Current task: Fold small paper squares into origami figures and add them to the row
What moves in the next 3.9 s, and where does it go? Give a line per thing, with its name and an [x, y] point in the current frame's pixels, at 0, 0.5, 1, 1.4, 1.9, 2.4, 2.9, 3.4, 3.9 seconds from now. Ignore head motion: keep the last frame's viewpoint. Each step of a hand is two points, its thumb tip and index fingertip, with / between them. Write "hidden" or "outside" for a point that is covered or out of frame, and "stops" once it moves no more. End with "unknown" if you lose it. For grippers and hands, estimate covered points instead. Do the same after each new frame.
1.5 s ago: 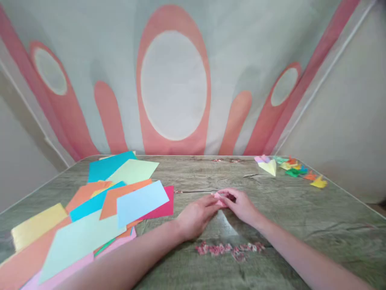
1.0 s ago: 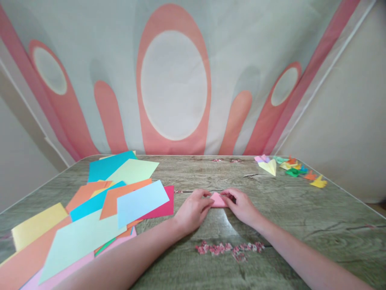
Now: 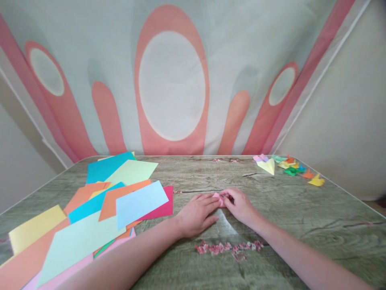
pink folded origami paper: [220, 200] [220, 199] [219, 199] [212, 194] [212, 194] [212, 197] [208, 199] stops
left hand: [219, 220]/[226, 205] [220, 223]/[226, 204] [219, 221]/[224, 202] [211, 212]/[216, 199] [212, 213]/[217, 197] [210, 207]/[218, 202] [207, 203]/[205, 189] [210, 204]/[211, 206] [209, 207]/[205, 208]
right hand: [225, 198]/[221, 198] [225, 198]/[221, 198] [227, 198]/[221, 202] [224, 205]/[212, 201] [223, 206]/[212, 202] [219, 204]/[213, 203] [218, 206]/[212, 205] [220, 206]/[216, 207] [217, 205]/[216, 207]

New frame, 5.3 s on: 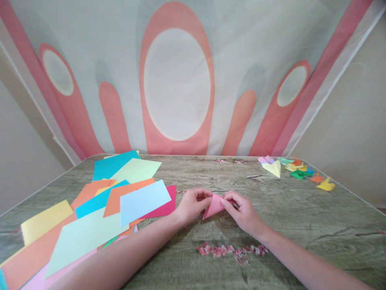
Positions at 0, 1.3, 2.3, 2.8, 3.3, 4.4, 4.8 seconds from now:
pink folded origami paper: [214, 206] [214, 208] [214, 209] [213, 209] [214, 211] [216, 190] [215, 190]
left hand: [215, 200]/[215, 199] [218, 199]/[215, 201] [216, 199]/[214, 202] [216, 200]/[215, 203] [215, 201]/[215, 204] [218, 211]/[218, 196] [219, 211]/[219, 195]
right hand: [223, 202]/[225, 207] [223, 202]/[224, 208] [222, 203]/[220, 202] [222, 204]/[220, 207] [221, 205]/[220, 209] [219, 187]/[219, 192] [220, 187]/[219, 192]

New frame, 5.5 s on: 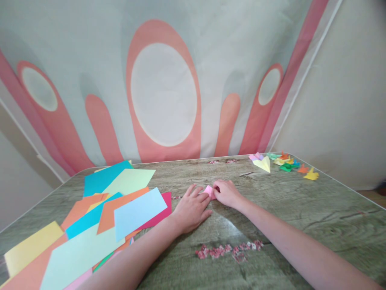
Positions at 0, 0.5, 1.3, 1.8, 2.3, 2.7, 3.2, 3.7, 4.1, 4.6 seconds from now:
left hand: [214, 213]/[214, 199] [213, 213]/[215, 199] [212, 214]/[214, 200] [213, 215]/[216, 198] [209, 210]/[213, 198] [205, 203]/[212, 201] [210, 209]/[212, 202] [212, 211]/[211, 201] [216, 214]/[216, 200] [207, 207]/[203, 206]
right hand: [214, 190]/[214, 193] [215, 188]/[215, 193] [217, 189]/[216, 192] [215, 190]/[212, 191] [223, 204]/[212, 199] [223, 204]/[211, 199] [223, 205]/[211, 200] [234, 199]/[226, 197] [227, 198]/[221, 196] [226, 200]/[221, 198]

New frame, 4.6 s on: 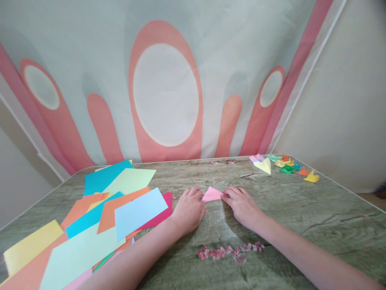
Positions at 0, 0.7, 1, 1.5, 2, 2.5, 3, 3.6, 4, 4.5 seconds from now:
pink folded origami paper: [212, 195] [211, 197] [213, 198] [215, 202] [217, 203] [221, 202] [218, 206] [221, 207] [222, 206] [223, 204]
left hand: [208, 208]/[204, 207] [207, 206]/[206, 199] [205, 203]/[208, 198] [205, 204]/[209, 194] [209, 206]/[212, 203] [206, 198]/[209, 198] [209, 202]/[210, 197] [211, 208]/[215, 203] [211, 209]/[211, 209] [210, 209]/[211, 211]
right hand: [227, 201]/[221, 198] [223, 200]/[219, 192] [223, 203]/[219, 191] [222, 203]/[221, 204] [223, 202]/[221, 205] [226, 196]/[225, 203] [223, 202]/[227, 209] [222, 202]/[224, 208] [224, 199]/[225, 207] [227, 196]/[222, 194]

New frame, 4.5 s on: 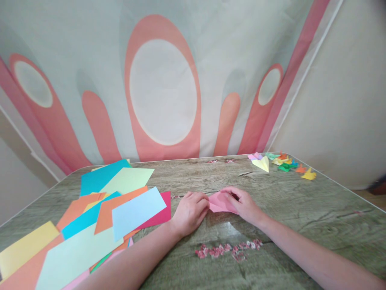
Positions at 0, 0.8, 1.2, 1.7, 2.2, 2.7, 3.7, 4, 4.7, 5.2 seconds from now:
pink folded origami paper: [222, 202] [217, 202] [214, 199] [215, 200] [215, 199] [215, 200] [215, 201] [215, 201] [210, 196] [210, 196]
left hand: [209, 208]/[210, 210] [205, 208]/[209, 208] [204, 205]/[207, 207] [205, 200]/[204, 206] [222, 225]/[222, 207] [226, 236]/[222, 207] unknown
right hand: [226, 194]/[220, 192] [229, 199]/[220, 197] [233, 214]/[217, 204] [223, 197]/[224, 203] [222, 197]/[224, 203] [223, 200]/[220, 196] [222, 197]/[220, 199] [223, 197]/[221, 199] [221, 203]/[213, 200] [221, 201]/[214, 202]

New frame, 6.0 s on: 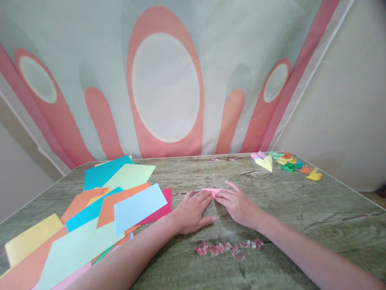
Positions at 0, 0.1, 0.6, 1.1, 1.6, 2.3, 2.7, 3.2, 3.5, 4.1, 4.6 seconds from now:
left hand: [217, 220]/[217, 197] [217, 220]/[217, 197] [218, 221]/[217, 197] [217, 222]/[217, 199] [219, 220]/[218, 199] [213, 212]/[206, 202] [206, 204]/[205, 205] [203, 200]/[206, 196] [202, 198]/[208, 191] [207, 204]/[215, 195] [206, 206]/[212, 203]
right hand: [223, 203]/[213, 201] [223, 203]/[213, 201] [225, 203]/[216, 203] [229, 200]/[224, 203] [223, 203]/[216, 200] [228, 199]/[220, 203] [221, 199]/[219, 183] [222, 200]/[218, 186] [220, 204]/[213, 192] [221, 211]/[208, 203] [222, 200]/[215, 199]

